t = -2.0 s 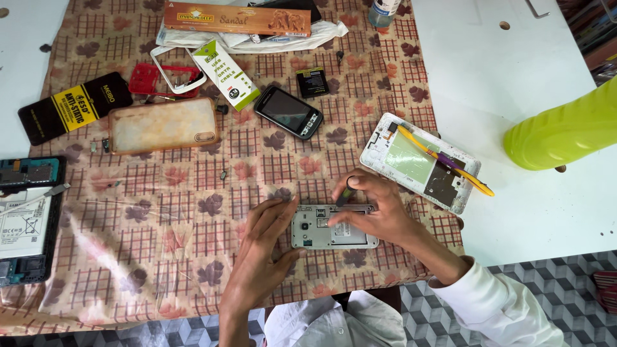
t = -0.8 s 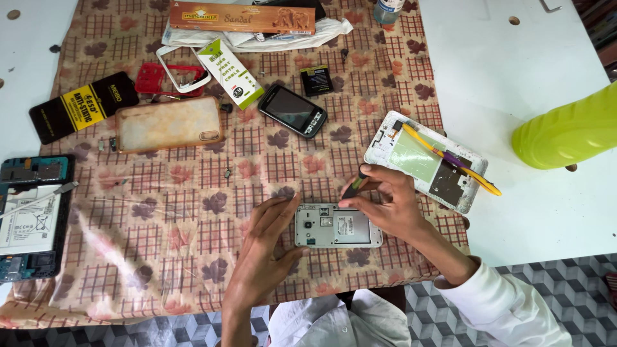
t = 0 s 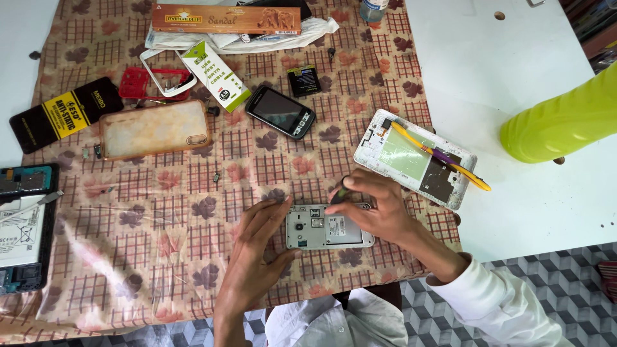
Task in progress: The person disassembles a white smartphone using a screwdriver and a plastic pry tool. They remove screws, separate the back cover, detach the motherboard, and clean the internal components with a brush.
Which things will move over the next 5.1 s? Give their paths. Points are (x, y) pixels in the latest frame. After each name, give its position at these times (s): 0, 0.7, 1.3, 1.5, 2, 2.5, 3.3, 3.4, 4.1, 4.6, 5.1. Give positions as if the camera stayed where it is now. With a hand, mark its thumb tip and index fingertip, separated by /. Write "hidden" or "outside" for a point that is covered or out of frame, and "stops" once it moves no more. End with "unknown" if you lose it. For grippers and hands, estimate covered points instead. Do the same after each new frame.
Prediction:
right hand: (330, 213)/(343, 182) (337, 210)/(340, 179) (330, 217)/(344, 177) (341, 198)/(351, 169) (338, 201)/(343, 167) (339, 198)/(351, 165) (339, 205)/(348, 173) (336, 216)/(349, 180) (335, 211)/(345, 183) (331, 213)/(349, 178) (338, 202)/(345, 173)

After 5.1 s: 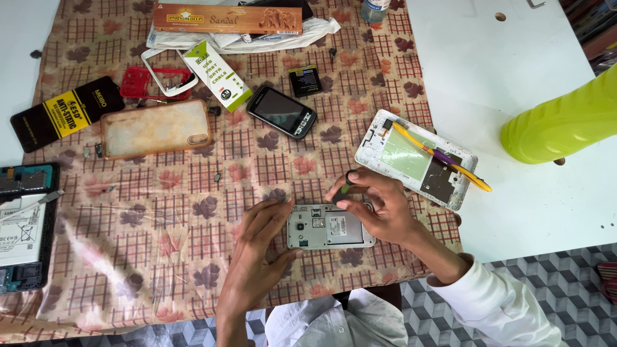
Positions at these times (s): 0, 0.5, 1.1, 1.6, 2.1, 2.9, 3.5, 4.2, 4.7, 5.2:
green and black screwdriver: (343, 189) (356, 178) (356, 178) (360, 173) (373, 170) (414, 204) (418, 225) (449, 211) (432, 213) (400, 223)
left hand: (302, 257)/(294, 206) (305, 257)/(295, 205) (334, 199)/(329, 186) (323, 195)/(323, 189) (319, 194)/(321, 189) (313, 259)/(311, 203) (314, 254)/(310, 196) stops
right hand: (341, 202)/(349, 174) (353, 191)/(372, 163) (352, 190)/(377, 160) (354, 185)/(382, 155) (364, 183)/(395, 153) (402, 214)/(451, 190) (408, 224)/(457, 219) (437, 215)/(489, 213) (422, 218)/(474, 210) (392, 228)/(434, 216)

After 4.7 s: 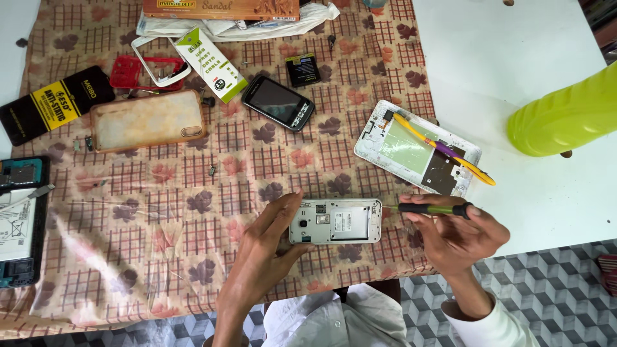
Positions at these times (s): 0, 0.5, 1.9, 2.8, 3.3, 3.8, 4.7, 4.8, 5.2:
smartphone body: (335, 221) (334, 221) (332, 222) (332, 229) (330, 225) (335, 217) (335, 196) stops
white phone back frame: (334, 221) (332, 221) (330, 222) (330, 229) (328, 225) (333, 217) (335, 192) stops
green and black screwdriver: (429, 208) (394, 222) (403, 225) (371, 144) (368, 142) (372, 160) stops
left hand: (309, 249)/(303, 194) (308, 251)/(303, 192) (303, 245)/(299, 196) (291, 240)/(293, 210) (292, 234)/(294, 208) (303, 212)/(301, 179) (325, 205)/(311, 197) (324, 204)/(311, 196) (322, 203)/(306, 183)
right hand: (419, 213)/(472, 206) (388, 223)/(430, 213) (403, 224)/(455, 217) (375, 156)/(377, 144) (375, 149)/(371, 130) (353, 231)/(352, 198) (338, 206)/(356, 195) (340, 205)/(357, 193) (337, 203)/(351, 177)

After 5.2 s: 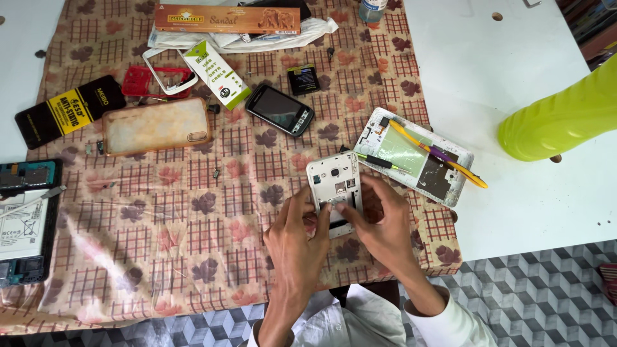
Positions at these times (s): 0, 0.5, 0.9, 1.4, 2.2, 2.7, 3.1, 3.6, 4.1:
smartphone body: (335, 196) (336, 200) (330, 204) (331, 204) (333, 197) (327, 193) (320, 195) (322, 197) (254, 212)
white phone back frame: (335, 191) (336, 195) (331, 197) (332, 198) (331, 195) (329, 195) (335, 188) (403, 188) (375, 214)
small teal circuit board: hidden hidden hidden hidden hidden hidden hidden (318, 179) (243, 198)
left hand: (325, 206)/(309, 185) (315, 193)/(308, 188) (309, 194)/(302, 186) (310, 191)/(304, 184) (312, 190)/(303, 168) (307, 206)/(297, 156) (307, 210)/(294, 157) (312, 208)/(280, 165) (249, 232)/(199, 196)
right hand: (339, 205)/(352, 179) (345, 201)/(355, 190) (348, 203)/(355, 187) (345, 205)/(356, 189) (345, 201)/(351, 173) (341, 189)/(344, 165) (353, 184)/(353, 160) (418, 173)/(412, 153) (369, 199)/(362, 183)

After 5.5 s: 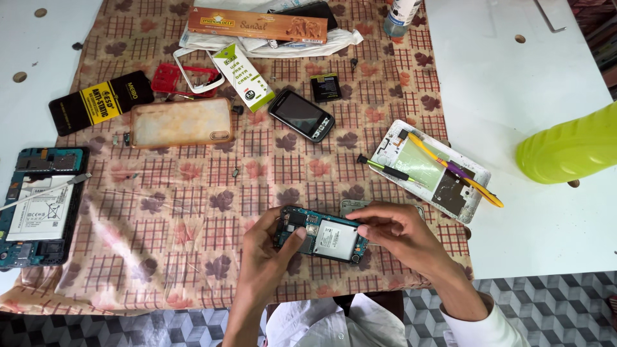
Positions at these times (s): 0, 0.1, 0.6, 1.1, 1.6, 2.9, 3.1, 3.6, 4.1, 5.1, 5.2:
smartphone body: (322, 235) (322, 235) (324, 243) (334, 250) (336, 265) (299, 216) (256, 213) (254, 230) (255, 229) (259, 219) (265, 215)
yellow and purple toothbrush: (455, 170) (455, 170) (455, 170) (455, 170) (455, 170) (455, 170) (455, 170) (455, 170) (455, 170) (439, 153) (415, 169)
small teal circuit board: (305, 227) (305, 226) (308, 246) hidden hidden (315, 257) stops
left hand: (303, 229)/(300, 214) (305, 228)/(302, 218) (310, 227)/(303, 232) (325, 270)/(318, 265) (335, 301)/(331, 296) (280, 224)/(279, 216) (239, 214)/(234, 201) (247, 218)/(249, 207) (251, 217)/(245, 198) (259, 230)/(247, 208) (265, 222)/(258, 204)
right hand: (360, 235)/(349, 219) (358, 234)/(348, 218) (359, 233)/(354, 219) (375, 258)/(375, 263) (371, 277)/(371, 272) (354, 220)/(359, 205) (361, 218)/(363, 207) (339, 290)/(333, 269) (395, 191)/(390, 176) (446, 156)/(440, 145) (418, 168)/(415, 160)

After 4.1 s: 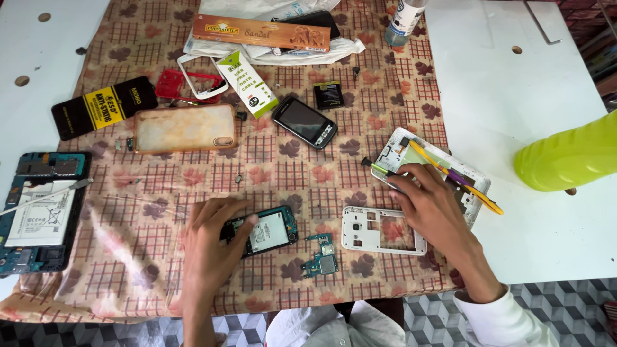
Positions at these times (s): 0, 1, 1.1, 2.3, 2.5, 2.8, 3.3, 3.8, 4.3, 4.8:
smartphone body: (257, 232) (262, 223) (267, 218) (366, 217) (362, 217) (362, 217) (368, 220) stops
yellow and purple toothbrush: (457, 177) (444, 156) (419, 170) (408, 242) (410, 245) (418, 271) (435, 283) (429, 281) (430, 281) (424, 282)
left hand: (254, 220)/(248, 202) (262, 234)/(250, 211) (267, 226)/(260, 208) (331, 191)/(365, 191) (324, 190)/(364, 193) (322, 187)/(368, 188) (318, 182)/(373, 186) (327, 183)/(373, 184) (327, 182)/(376, 186) (332, 183)/(380, 189)
right hand: (397, 195)/(392, 180) (447, 161)/(442, 150) (420, 173)/(417, 164) (402, 234)/(394, 214) (390, 230)/(389, 221) (409, 264)/(386, 243) (406, 268)/(395, 253) (409, 272)/(394, 254) (393, 271)/(392, 256) (394, 280)/(386, 262)

